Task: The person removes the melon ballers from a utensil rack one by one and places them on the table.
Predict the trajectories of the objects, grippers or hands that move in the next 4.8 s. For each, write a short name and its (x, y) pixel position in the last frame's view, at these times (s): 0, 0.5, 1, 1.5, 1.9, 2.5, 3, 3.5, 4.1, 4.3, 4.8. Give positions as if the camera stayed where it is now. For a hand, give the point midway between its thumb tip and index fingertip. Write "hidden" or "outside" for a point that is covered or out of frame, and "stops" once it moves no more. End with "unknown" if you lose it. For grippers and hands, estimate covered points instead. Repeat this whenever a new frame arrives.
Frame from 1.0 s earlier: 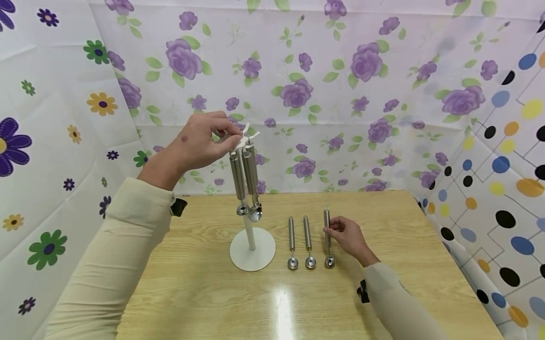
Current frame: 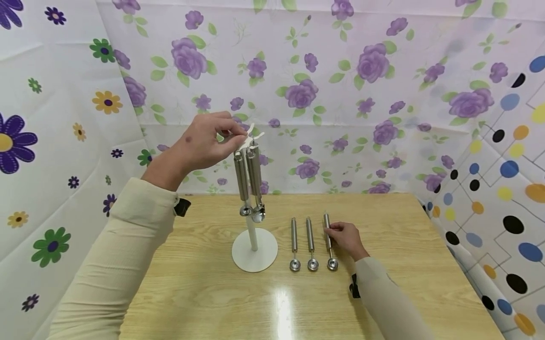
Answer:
right hand: (323, 227) (321, 230) (321, 231) (322, 230) (320, 221) (307, 198) (300, 183) (287, 172) (265, 165) (257, 164) (251, 166)

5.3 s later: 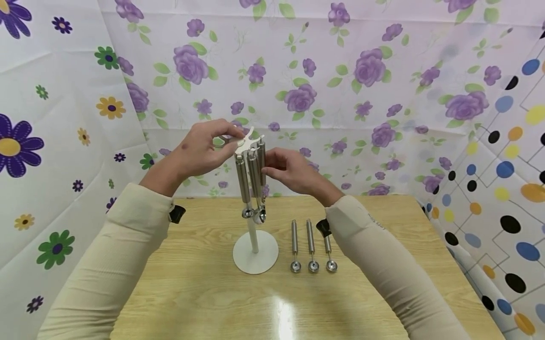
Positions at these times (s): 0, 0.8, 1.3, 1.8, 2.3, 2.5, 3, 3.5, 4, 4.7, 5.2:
steel melon baller with small oval scoop: (262, 173) (286, 177) (300, 186) (316, 188) (327, 200) (331, 206) (340, 218) (343, 226) (345, 234) (344, 238) (342, 242)
right hand: (257, 167) (281, 175) (296, 182) (311, 186) (321, 196) (325, 203) (335, 214) (337, 221) (339, 227) (339, 230) (336, 231)

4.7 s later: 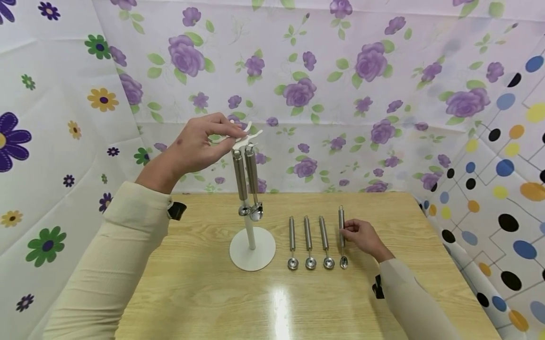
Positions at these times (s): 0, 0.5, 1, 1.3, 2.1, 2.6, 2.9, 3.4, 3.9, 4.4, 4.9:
steel melon baller with small oval scoop: (342, 236) (340, 239) (338, 239) (336, 239) (336, 240) (345, 247) stops
right hand: (336, 227) (334, 228) (333, 231) (333, 231) (332, 232) (338, 219) (333, 210) (320, 200) (293, 192) (258, 185) (250, 187)

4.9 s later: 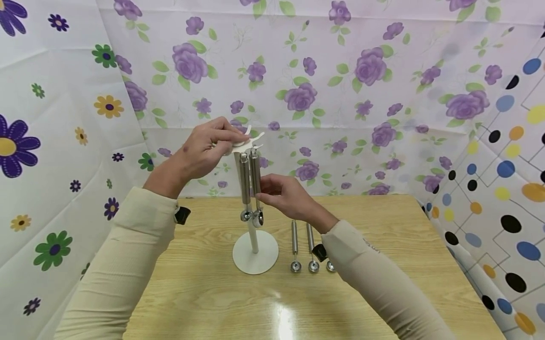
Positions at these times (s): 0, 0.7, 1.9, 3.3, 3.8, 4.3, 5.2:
large steel scoop: (256, 184) (275, 180) (318, 190) (358, 206) (367, 212) (369, 215) (361, 229)
right hand: (252, 190) (270, 188) (311, 197) (349, 211) (358, 216) (360, 216) (354, 226)

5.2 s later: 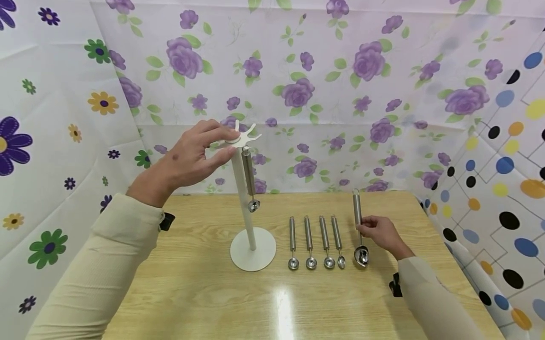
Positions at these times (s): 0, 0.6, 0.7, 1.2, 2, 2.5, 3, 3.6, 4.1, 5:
large steel scoop: (359, 227) (356, 237) (355, 238) (353, 242) stops
right hand: (351, 223) (350, 231) (350, 233) (348, 238) (347, 240) (350, 232) (327, 212) (294, 207) (266, 203) (248, 195)

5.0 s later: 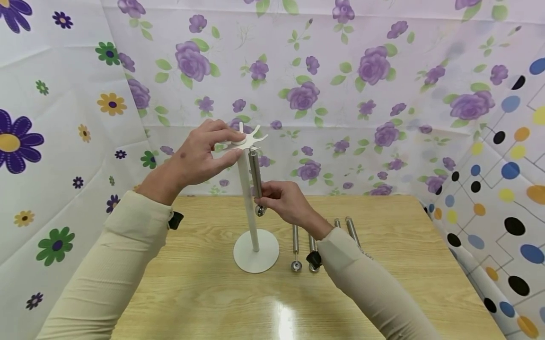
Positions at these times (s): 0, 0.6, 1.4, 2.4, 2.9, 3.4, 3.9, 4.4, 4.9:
steel melon baller: (256, 180) (273, 179) (311, 190) (354, 204) (366, 211) (372, 217) (376, 224) (373, 237) (371, 243)
right hand: (252, 197) (267, 197) (304, 206) (343, 218) (355, 223) (364, 228) (369, 236) (367, 246) (368, 252)

